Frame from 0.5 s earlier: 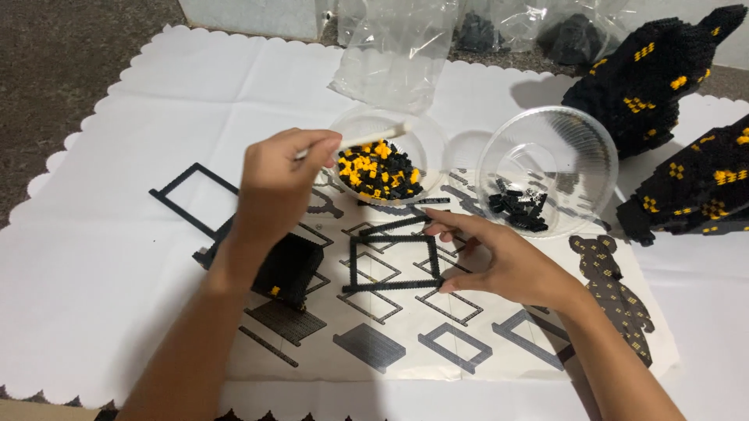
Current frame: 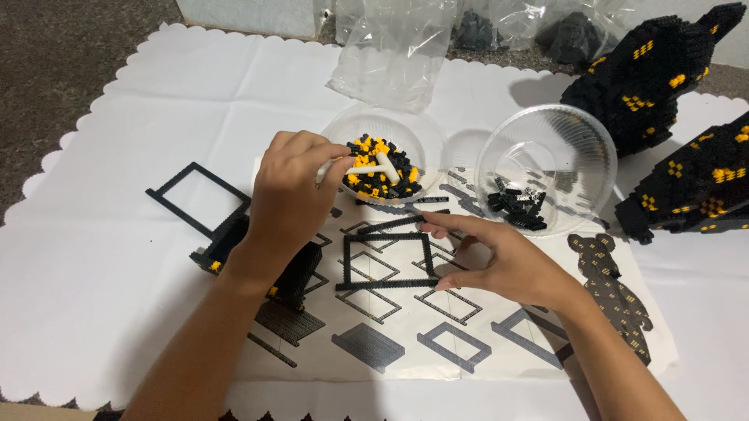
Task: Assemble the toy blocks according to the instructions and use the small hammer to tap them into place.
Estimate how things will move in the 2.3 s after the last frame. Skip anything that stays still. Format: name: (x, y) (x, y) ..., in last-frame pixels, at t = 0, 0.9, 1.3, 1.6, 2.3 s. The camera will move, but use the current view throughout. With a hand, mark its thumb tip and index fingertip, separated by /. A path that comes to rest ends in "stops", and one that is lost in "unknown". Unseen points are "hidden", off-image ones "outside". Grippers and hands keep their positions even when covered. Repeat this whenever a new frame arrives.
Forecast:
small white hammer: (363, 170) (381, 187) (380, 198) (389, 205) (382, 207)
clear bowl of black and yellow blocks: (380, 158) (380, 158) (364, 166) stops
left hand: (349, 154)/(346, 154) (362, 195)/(353, 199) (370, 208)/(373, 195) (364, 214)/(380, 199) (366, 205)/(373, 195)

